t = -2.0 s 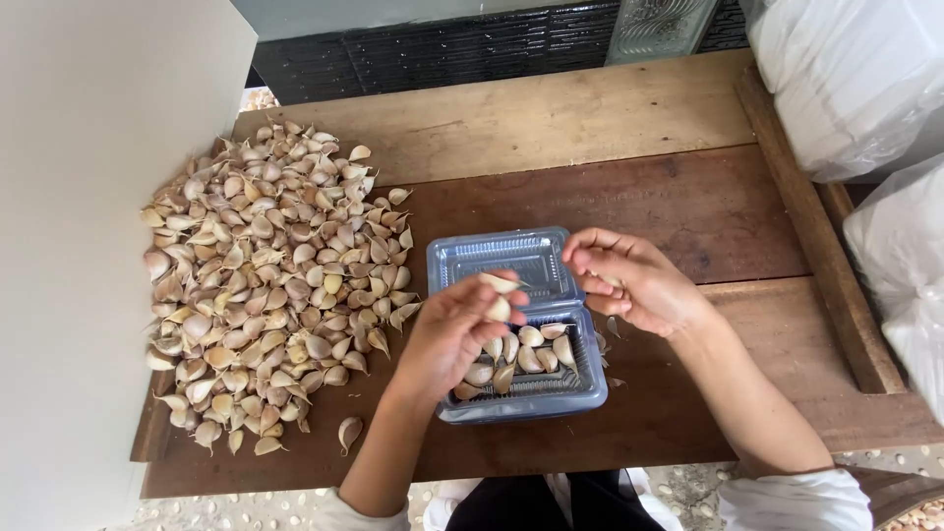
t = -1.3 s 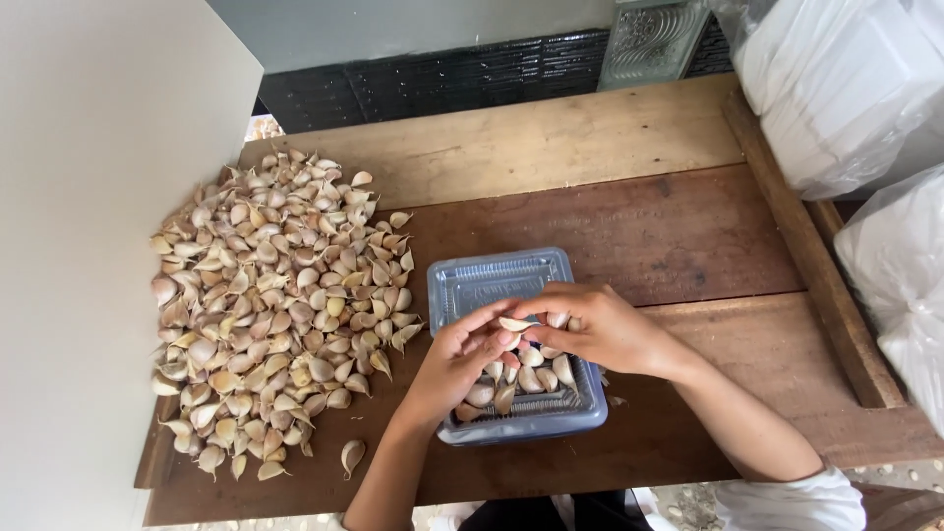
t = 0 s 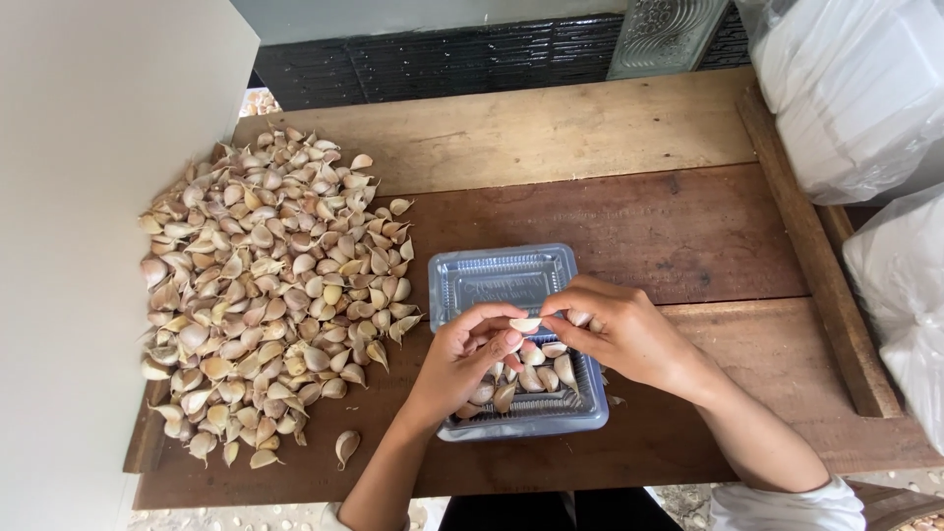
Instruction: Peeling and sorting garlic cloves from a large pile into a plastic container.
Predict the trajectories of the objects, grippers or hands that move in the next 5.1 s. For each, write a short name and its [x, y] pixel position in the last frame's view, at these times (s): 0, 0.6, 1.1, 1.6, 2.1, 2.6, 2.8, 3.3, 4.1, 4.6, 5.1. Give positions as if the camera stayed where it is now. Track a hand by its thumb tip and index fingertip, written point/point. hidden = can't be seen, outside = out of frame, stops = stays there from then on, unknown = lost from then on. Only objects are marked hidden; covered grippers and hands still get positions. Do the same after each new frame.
slender pale garlic clove: [525, 324] [523, 332] [527, 341] [529, 346] [530, 340] [527, 337] [528, 343] [536, 364] [536, 376] [550, 388] [550, 387]
handful of garlic cloves: hidden hidden hidden [496, 345] [494, 341] [491, 336] [490, 339] [502, 351] [506, 358] stops
small pinkish garlic clove: [578, 316] [569, 327] [568, 336] [564, 342] [565, 347] [573, 336] [578, 331] hidden hidden hidden hidden
left hand: [519, 335]/[525, 313] [521, 340]/[522, 327] [525, 349]/[518, 339] [529, 356]/[523, 336] [525, 346]/[529, 333] [524, 341]/[526, 328] [525, 345]/[525, 332] [540, 359]/[546, 355] [539, 368]/[550, 357] [543, 369]/[552, 375] [542, 371]/[551, 377]
right hand: [553, 325]/[534, 315] [541, 334]/[520, 318] [540, 340]/[528, 334] [541, 343]/[529, 344] [539, 350]/[531, 344] [550, 343]/[548, 338] [556, 342]/[555, 343] [592, 344]/[588, 333] [575, 354]/[566, 346] [559, 386]/[551, 383] [564, 389]/[548, 385]

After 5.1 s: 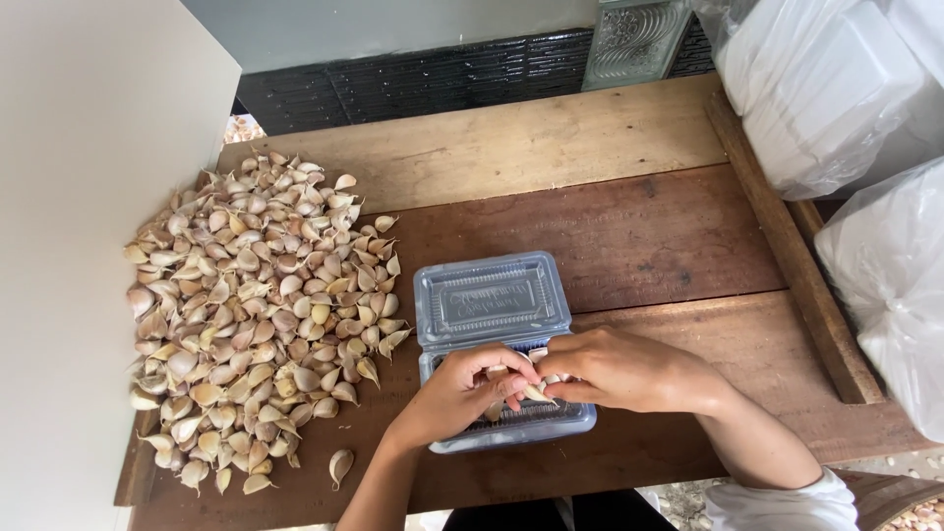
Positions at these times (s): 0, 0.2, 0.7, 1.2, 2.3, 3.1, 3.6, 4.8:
slender pale garlic clove: [535, 394] [535, 396] [521, 377] [511, 355] hidden hidden hidden hidden
plump pinkish garlic clove: hidden hidden hidden hidden [495, 373] [493, 363] [513, 361] [502, 361]
handful of garlic cloves: [496, 373] [495, 369] [494, 360] hidden [464, 372] [479, 362] [488, 356] [477, 351]
left hand: [527, 378]/[537, 384] [530, 375]/[541, 377] [516, 368]/[529, 361] [512, 368]/[516, 337] [504, 374]/[521, 355] [498, 370]/[512, 347] [507, 370]/[516, 342] [506, 371]/[508, 335]
right hand: [550, 395]/[535, 393] [547, 392]/[544, 391] [534, 392]/[532, 391] [540, 374]/[522, 361] [541, 390]/[520, 375] [525, 399]/[512, 381] [528, 383]/[499, 330] [523, 360]/[503, 356]

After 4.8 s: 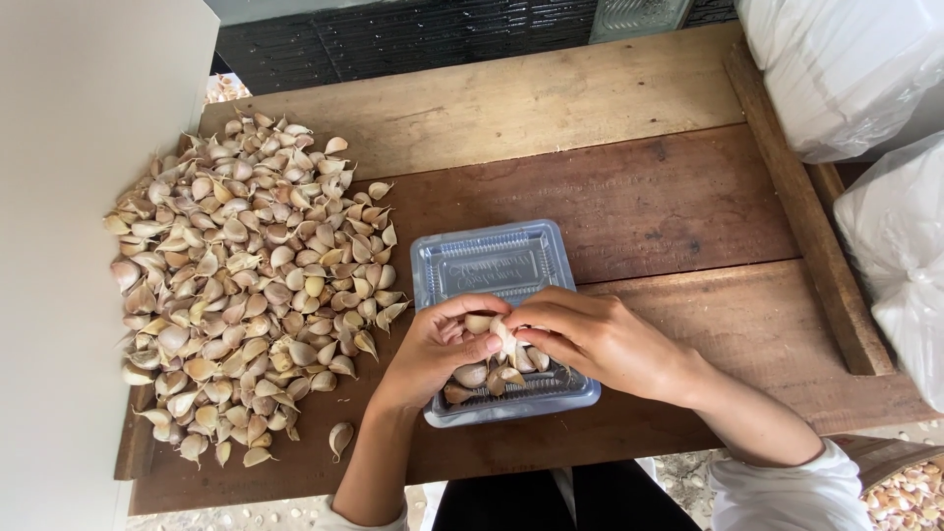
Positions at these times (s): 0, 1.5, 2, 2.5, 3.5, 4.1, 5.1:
plump pinkish garlic clove: [501, 333] [497, 330] [485, 312] [496, 312] [501, 321] [498, 319] [493, 322]
handful of garlic cloves: [475, 323] [469, 324] [460, 309] [458, 316] [455, 329] [453, 326] hidden
left hand: [506, 343]/[508, 306] [498, 342]/[494, 313] [479, 319]/[478, 290] [488, 320]/[490, 291] [494, 332]/[498, 303] [490, 327]/[496, 300] [485, 314]/[501, 294]
right hand: [524, 333]/[502, 329] [532, 349]/[533, 360] [599, 338]/[591, 345] [546, 338]/[528, 314] [533, 322]/[515, 325] [521, 341]/[505, 316] [591, 314]/[593, 311]

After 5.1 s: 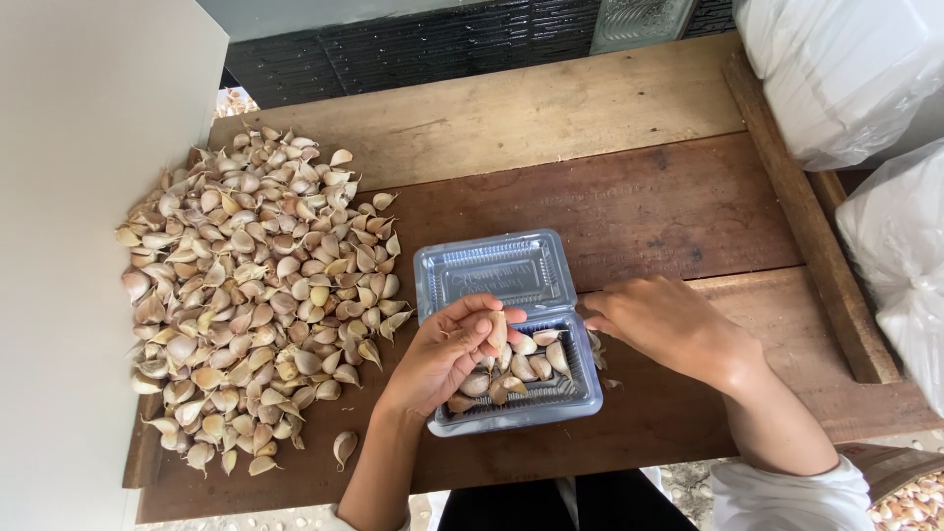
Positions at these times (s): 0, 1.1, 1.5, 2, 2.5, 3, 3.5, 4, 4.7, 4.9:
plump pinkish garlic clove: [496, 329] [508, 333] [505, 330] [503, 335] [505, 349] [510, 355] [514, 344] [508, 331] [509, 352] [505, 336]
left hand: [487, 321]/[503, 301] [502, 334]/[520, 297] [502, 336]/[518, 300] [512, 346]/[519, 307] [520, 372]/[519, 333] [526, 388]/[523, 348] [518, 368]/[518, 333] [493, 326]/[511, 310] [505, 356]/[495, 344] [503, 352]/[490, 336]
right hand: [593, 320]/[594, 317] [509, 344]/[493, 322] [531, 339]/[507, 320] [534, 341]/[506, 323] [531, 355]/[508, 341] [531, 363]/[515, 351] [527, 349]/[504, 314] [541, 335]/[515, 299] [528, 338]/[496, 316] [528, 353]/[504, 313]

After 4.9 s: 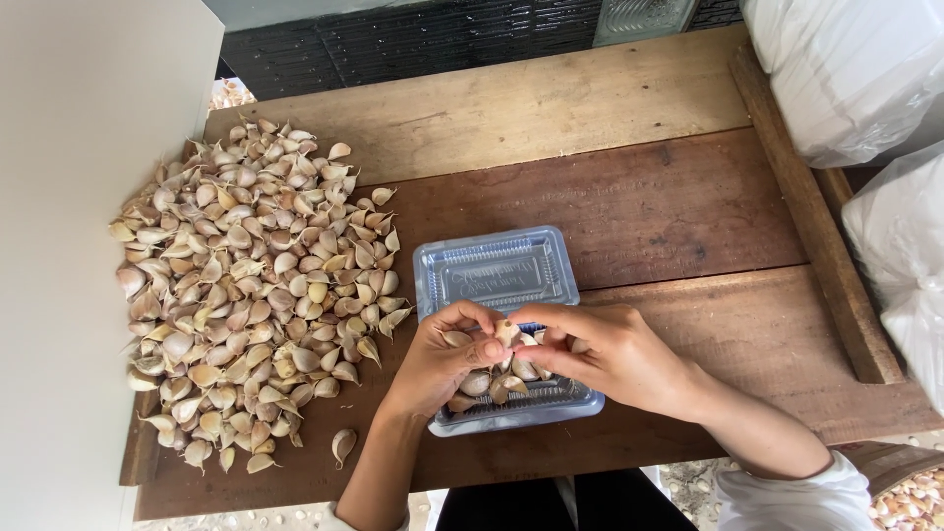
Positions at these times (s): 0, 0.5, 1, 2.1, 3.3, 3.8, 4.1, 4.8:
plump pinkish garlic clove: [506, 335] [510, 322] [497, 318] [504, 339] [514, 345] [506, 338] [510, 336] [508, 330]
left hand: [503, 351]/[490, 334] [498, 327]/[508, 308] [483, 316]/[492, 300] [512, 357]/[499, 329] [521, 370]/[504, 345] [519, 359]/[499, 338] [518, 359]/[497, 336] [513, 345]/[525, 313]
right hand: [529, 352]/[505, 312] [531, 331]/[518, 303] [521, 337]/[502, 321] [529, 345]/[512, 330] [534, 331]/[519, 322] [526, 338]/[517, 335] [535, 332]/[524, 316] [535, 337]/[511, 318]

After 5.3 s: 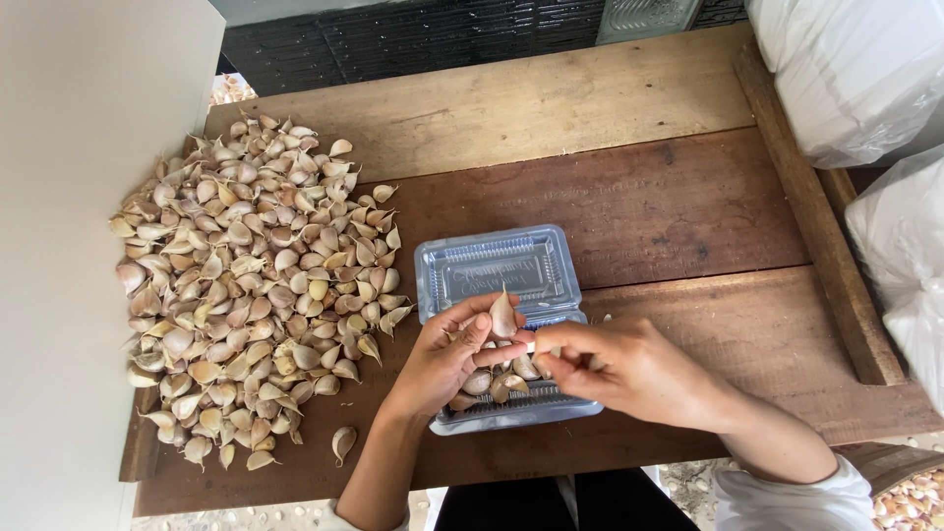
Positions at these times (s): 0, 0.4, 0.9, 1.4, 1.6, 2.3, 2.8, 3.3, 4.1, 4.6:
handful of garlic cloves: [469, 343] [473, 342] [477, 339] [472, 340] [470, 341] [481, 327] [500, 363] [494, 353] [520, 360] [537, 389]
thin strip of garlic skin: hidden [617, 271] [594, 265] stops
left hand: [489, 314]/[515, 295] [495, 320]/[513, 290] [514, 344]/[525, 329] [514, 345]/[513, 315] [515, 348]/[514, 327] [482, 335]/[509, 278] [482, 330]/[498, 296] [510, 360]/[535, 296] [527, 372]/[540, 362] [535, 400]/[558, 387]
right hand: [555, 361]/[520, 341] [618, 302]/[597, 295] [568, 359]/[494, 318] [520, 360]/[484, 326] [521, 351]/[490, 330] [552, 323]/[523, 319] [519, 351]/[479, 326] [535, 353]/[527, 354] [563, 399]/[565, 390] [574, 409]/[572, 400]

